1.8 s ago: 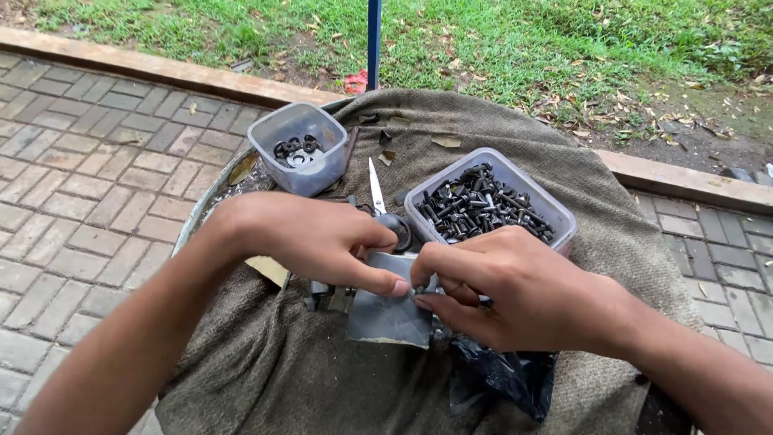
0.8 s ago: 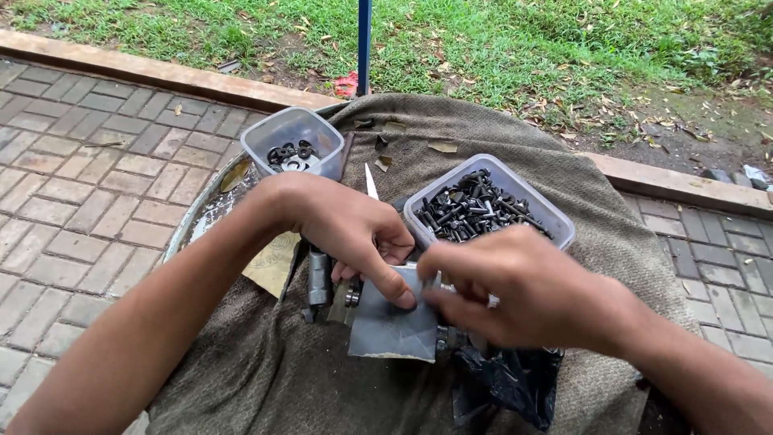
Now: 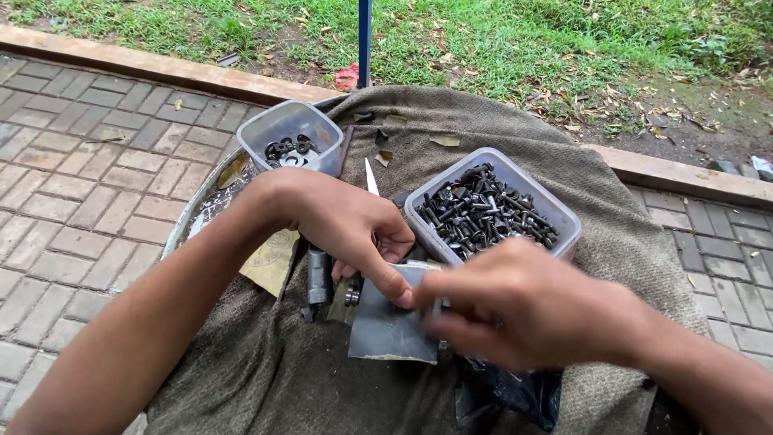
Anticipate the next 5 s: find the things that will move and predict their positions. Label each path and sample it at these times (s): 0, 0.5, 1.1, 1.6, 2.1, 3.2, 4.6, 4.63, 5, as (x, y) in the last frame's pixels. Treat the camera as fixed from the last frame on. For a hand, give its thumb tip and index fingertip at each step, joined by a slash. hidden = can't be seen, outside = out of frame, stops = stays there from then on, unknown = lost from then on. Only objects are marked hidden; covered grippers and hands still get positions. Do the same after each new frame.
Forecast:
small metal ring: (431, 313) (433, 327) (434, 304) (436, 326) (436, 336) (436, 334) (433, 297) (434, 280) (432, 309)
right hand: (425, 327)/(421, 320) (426, 346)/(424, 334) (430, 317)/(426, 311) (427, 343)/(430, 334) (432, 350)/(437, 344) (428, 353)/(428, 344) (430, 306)/(429, 302) (431, 302)/(435, 300) (431, 314)/(457, 323)

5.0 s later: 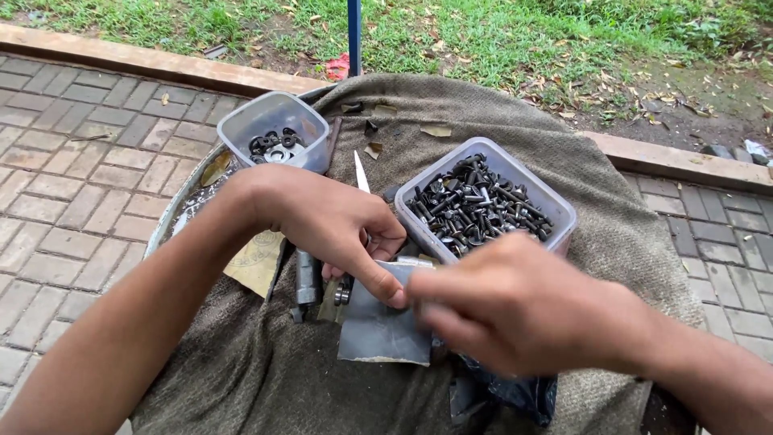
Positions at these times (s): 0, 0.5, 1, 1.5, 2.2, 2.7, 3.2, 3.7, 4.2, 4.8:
small metal ring: (422, 307) (428, 279) (425, 274) (427, 286) (427, 331) (424, 321) (426, 306) (428, 288) (427, 274) (422, 316)
right hand: (420, 313)/(448, 321) (421, 282)/(446, 288) (425, 282)/(443, 282) (427, 293)/(427, 289) (422, 347)/(418, 339) (422, 337)/(415, 328) (422, 318)/(433, 317) (424, 293)/(446, 300) (427, 280)/(449, 281) (422, 331)/(412, 323)

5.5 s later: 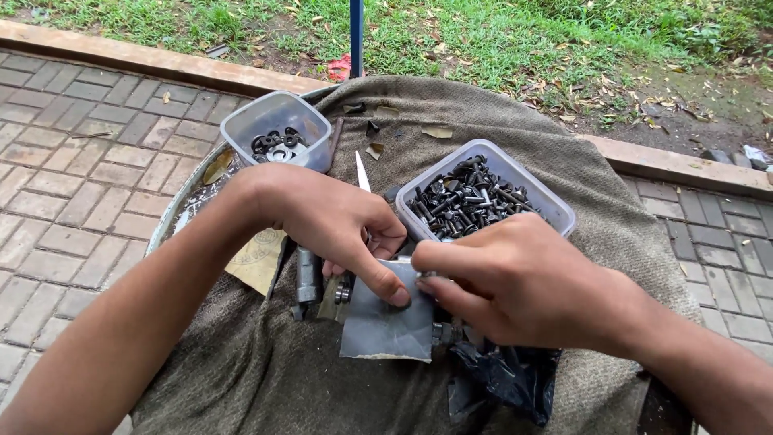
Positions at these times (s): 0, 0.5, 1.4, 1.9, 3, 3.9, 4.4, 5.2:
small metal ring: (426, 275) (427, 279) (422, 300) (424, 274) (426, 273) (417, 315) (419, 327) (419, 332)
right hand: (427, 280)/(453, 285) (426, 286)/(448, 288) (421, 305)/(418, 308) (424, 280)/(449, 283) (426, 282)/(452, 285) (425, 318)/(426, 313) (426, 340)/(416, 329) (427, 344)/(433, 337)

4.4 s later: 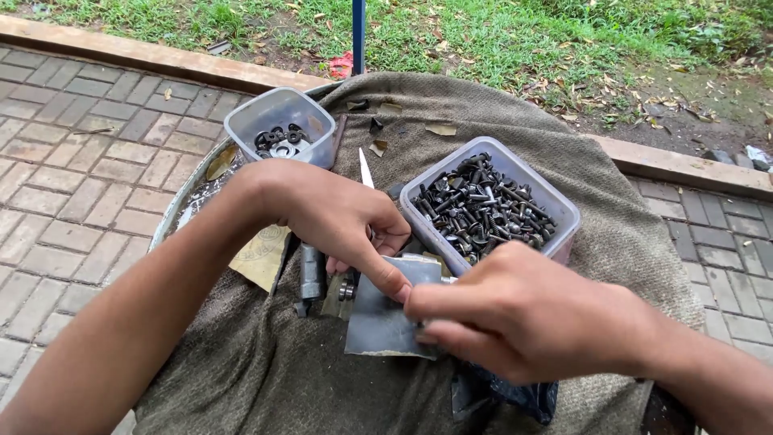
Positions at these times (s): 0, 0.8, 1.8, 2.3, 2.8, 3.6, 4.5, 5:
small metal ring: (424, 324) (424, 329) (430, 274) (432, 264) (428, 283) (424, 296) (436, 266) (434, 284)
right hand: (431, 337)/(421, 326) (432, 340)/(438, 334) (434, 282)/(456, 284) (430, 276)/(452, 277) (432, 292)/(436, 294) (433, 308)/(411, 298) (433, 279)/(451, 275) (436, 300)/(422, 295)

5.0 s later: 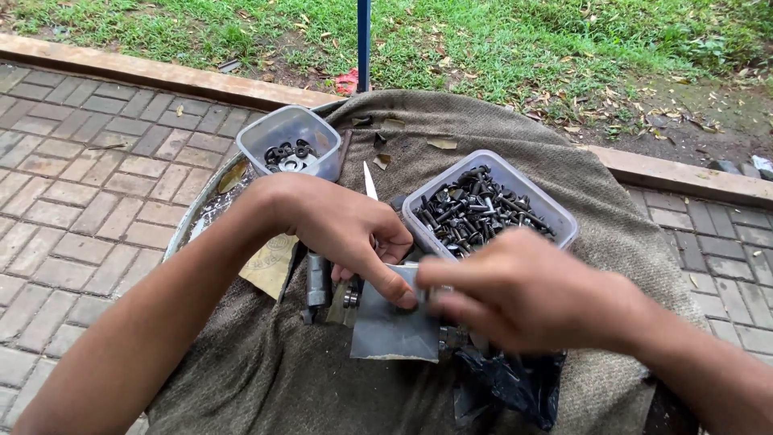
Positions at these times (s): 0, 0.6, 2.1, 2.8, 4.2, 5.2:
small metal ring: (434, 291) (432, 274) (423, 322) (426, 295) (429, 285) (424, 332)
right hand: (436, 307)/(423, 302) (431, 289)/(448, 284) (430, 335)/(429, 337) (432, 303)/(430, 306) (434, 293)/(451, 297) (428, 345)/(440, 341)

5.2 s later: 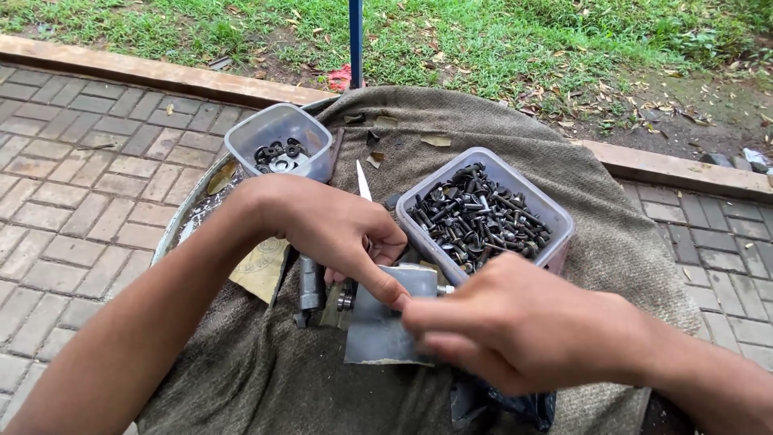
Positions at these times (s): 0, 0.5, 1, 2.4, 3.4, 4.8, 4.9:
small metal ring: (420, 336) (425, 294) (426, 271) (425, 274) (420, 315) (424, 292) (425, 283)
right hand: (425, 349)/(437, 344) (430, 299)/(437, 298) (430, 283)/(446, 280) (431, 283)/(450, 278) (430, 327)/(399, 314) (428, 302)/(441, 302) (434, 290)/(448, 296)

